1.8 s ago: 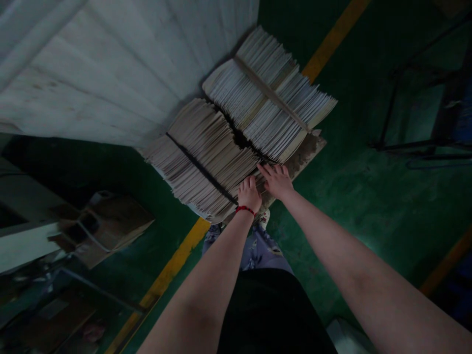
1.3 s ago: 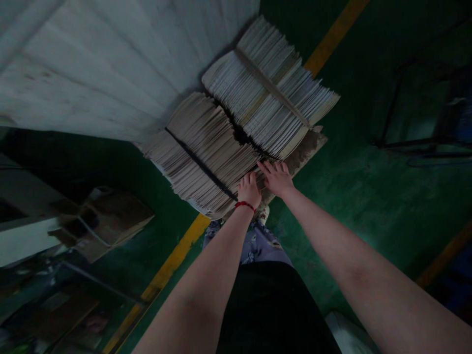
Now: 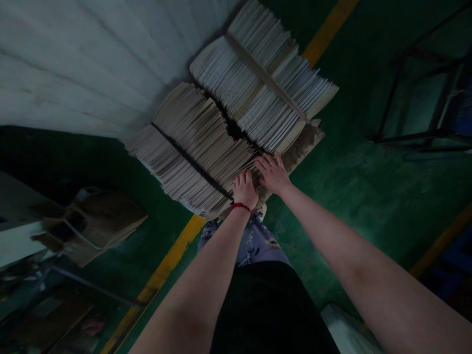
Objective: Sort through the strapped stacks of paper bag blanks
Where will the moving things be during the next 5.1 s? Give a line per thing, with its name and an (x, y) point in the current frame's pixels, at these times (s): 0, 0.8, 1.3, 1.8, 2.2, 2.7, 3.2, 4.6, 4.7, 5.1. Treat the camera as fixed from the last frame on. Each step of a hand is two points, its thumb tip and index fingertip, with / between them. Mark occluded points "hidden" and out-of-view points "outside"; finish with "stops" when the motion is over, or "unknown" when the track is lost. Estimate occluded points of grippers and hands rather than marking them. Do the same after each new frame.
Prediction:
left hand: (254, 188)/(250, 172) (254, 189)/(250, 172) (251, 184)/(247, 164) (249, 181)/(248, 168) (250, 183)/(248, 168) (249, 183)/(248, 167) (250, 183)/(249, 168) (251, 181)/(248, 167) (251, 180)/(248, 166) (252, 177)/(249, 169)
right hand: (261, 176)/(254, 163) (260, 176)/(251, 160) (260, 177)/(252, 164) (258, 176)/(250, 165) (260, 177)/(250, 165) (257, 175)/(249, 165) (256, 174)/(247, 161) (257, 168)/(251, 161) (255, 169)/(249, 163) (254, 164)/(255, 149)

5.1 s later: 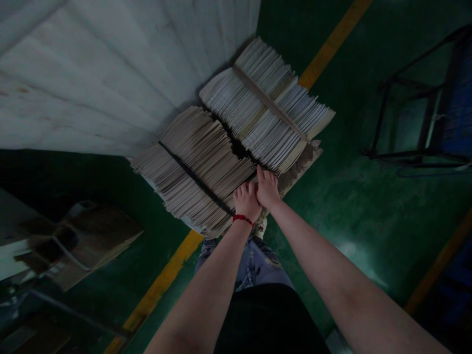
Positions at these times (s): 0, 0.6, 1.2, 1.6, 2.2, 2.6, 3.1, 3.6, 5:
right hand: (258, 182)/(259, 167) (258, 185)/(253, 180) (260, 188)/(255, 170) (260, 186)/(254, 177) (259, 186)/(253, 175) (259, 185)/(254, 168) (259, 185)/(255, 168) (259, 186)/(253, 175) (257, 188)/(251, 176)

